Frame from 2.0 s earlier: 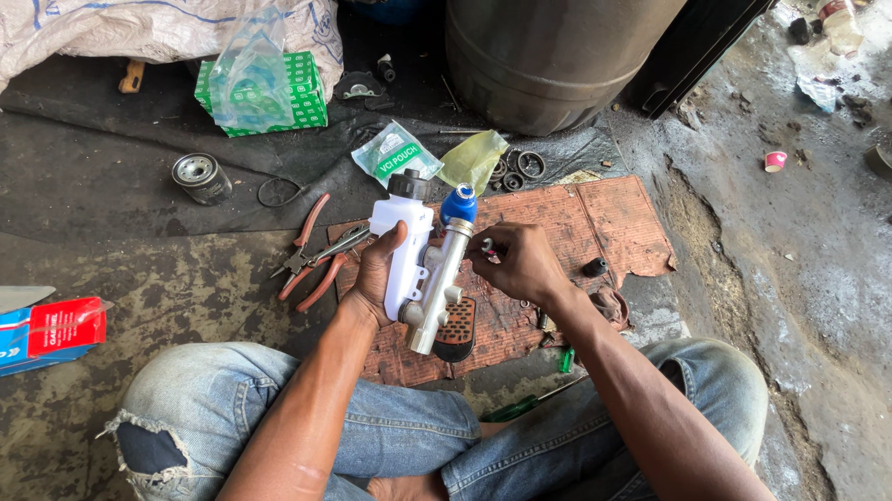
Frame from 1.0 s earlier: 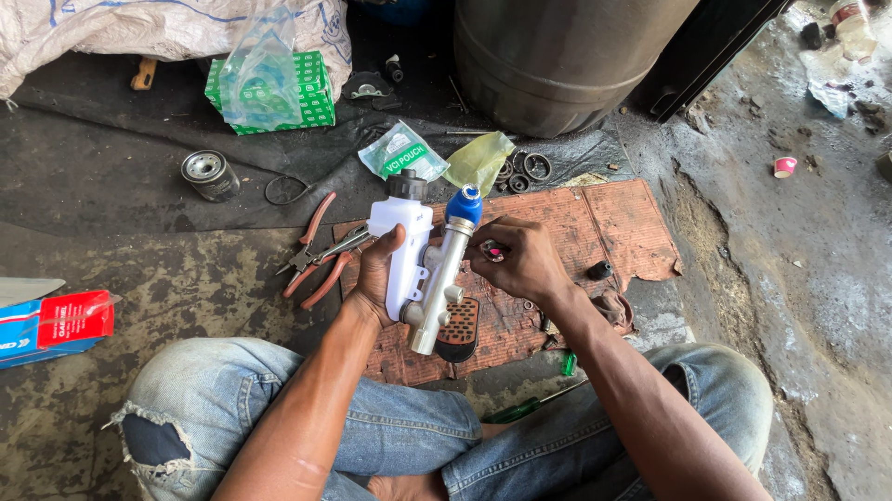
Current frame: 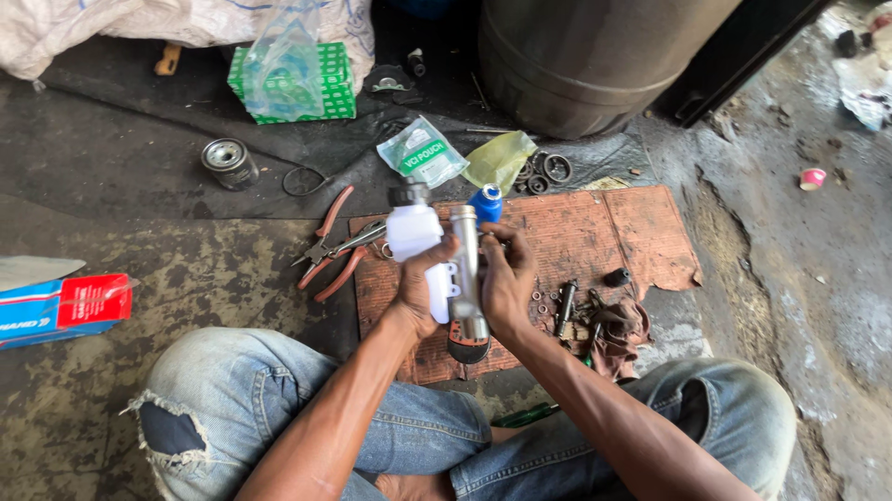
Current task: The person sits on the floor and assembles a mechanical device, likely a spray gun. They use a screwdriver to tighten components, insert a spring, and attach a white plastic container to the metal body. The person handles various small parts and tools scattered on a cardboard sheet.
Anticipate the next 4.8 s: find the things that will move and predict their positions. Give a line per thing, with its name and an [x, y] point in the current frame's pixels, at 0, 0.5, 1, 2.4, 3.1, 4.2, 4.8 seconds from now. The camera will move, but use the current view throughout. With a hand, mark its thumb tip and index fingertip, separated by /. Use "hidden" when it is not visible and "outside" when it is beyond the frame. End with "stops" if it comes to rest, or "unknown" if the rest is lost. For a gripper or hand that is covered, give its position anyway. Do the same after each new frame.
metal master cylinder with white plastic reservoir: [439, 262] [453, 273] [459, 283] [518, 360] [529, 367] [421, 277] [424, 264]
left hand: [453, 243]/[465, 240] [481, 266]/[481, 255] [483, 276]/[483, 266] [541, 369]/[551, 361] [547, 381]/[558, 374] [450, 282]/[437, 275] [456, 266]/[435, 260]
right hand: [488, 237]/[483, 230] [509, 246]/[506, 245] [504, 262]/[503, 256] [567, 270]/[569, 258] [551, 303]/[538, 295] [462, 313]/[457, 299] [435, 310]/[430, 301]

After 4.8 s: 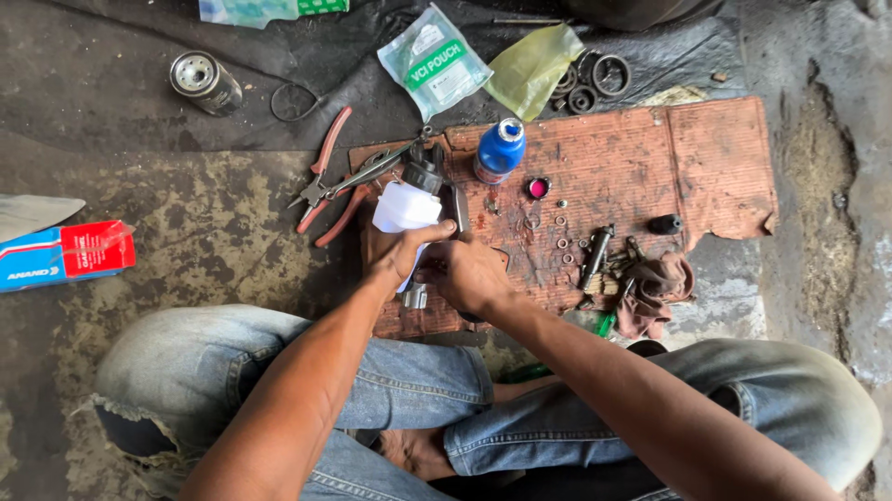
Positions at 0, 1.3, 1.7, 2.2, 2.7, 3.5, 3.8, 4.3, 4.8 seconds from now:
right hand: [424, 276]/[420, 264] [440, 259]/[444, 248] [421, 256]/[443, 248] [432, 266]/[426, 260] [432, 269]/[427, 254] [426, 275]/[429, 266] stops

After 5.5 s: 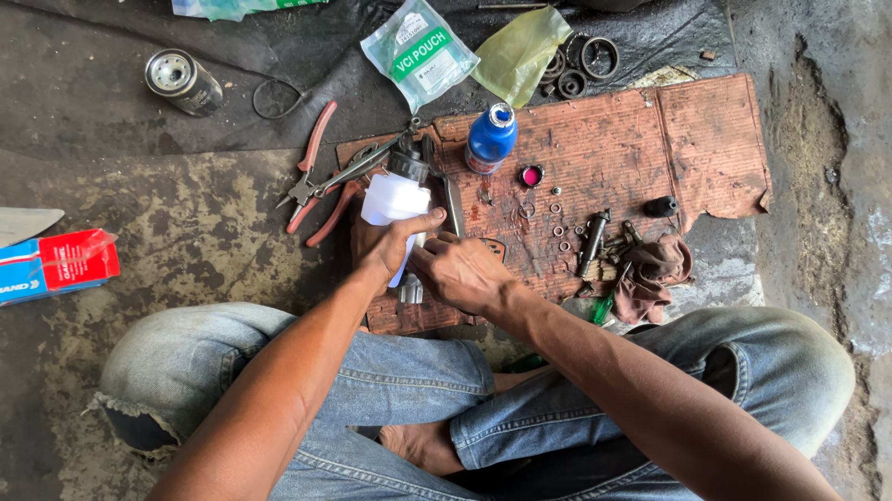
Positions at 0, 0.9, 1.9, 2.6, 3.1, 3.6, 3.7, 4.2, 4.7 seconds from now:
metal master cylinder with white plastic reservoir: [400, 220] [363, 230] [365, 252] [397, 244] [394, 263] [380, 272] [379, 269] [398, 243] [371, 247]
left hand: [442, 219]/[422, 214] [383, 205]/[400, 203] [383, 247]/[408, 223] [335, 261]/[402, 205] [359, 283]/[400, 214] [352, 295]/[402, 211] [345, 287]/[398, 206] [405, 244]/[422, 208] [355, 231]/[396, 211]
right hand: [432, 274]/[419, 258] [431, 271]/[426, 242] [450, 218]/[447, 214] [424, 219]/[437, 202] [383, 308]/[410, 220] [384, 302]/[410, 230] [381, 301]/[414, 237] [390, 259]/[430, 235] [405, 220]/[421, 234]

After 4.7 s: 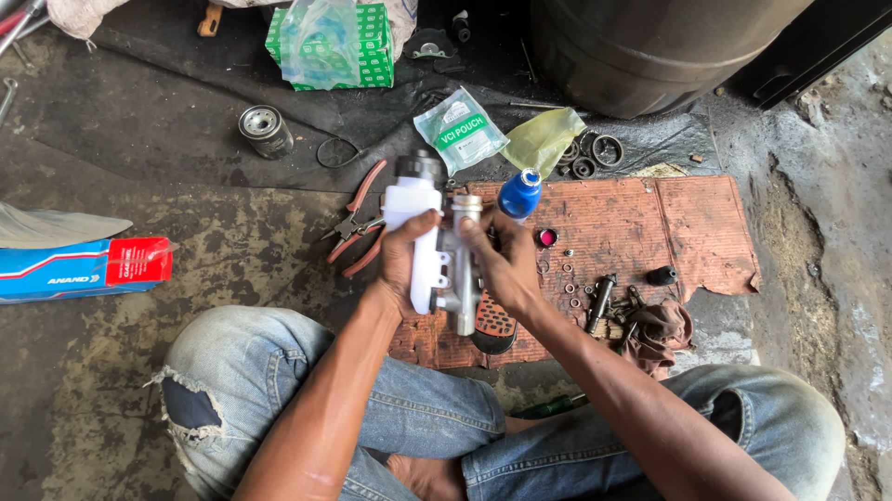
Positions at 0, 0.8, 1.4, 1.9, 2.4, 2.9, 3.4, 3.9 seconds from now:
metal master cylinder with white plastic reservoir: [433, 244] [443, 238] [443, 243] [446, 251] [452, 268] [451, 268] [436, 252] [419, 233]
left hand: [432, 217]/[456, 218] [447, 216]/[463, 213] [442, 244]/[468, 226] [451, 264]/[476, 234] [470, 276]/[485, 270] [472, 273]/[487, 263] [451, 261]/[468, 246] [436, 232]/[449, 218]
right hand: [464, 224]/[471, 242] [482, 202]/[475, 223] [480, 203]/[472, 217] [488, 216]/[483, 231] [497, 235]/[497, 254] [499, 237]/[500, 253] [501, 232]/[487, 240] [567, 279]/[575, 297]

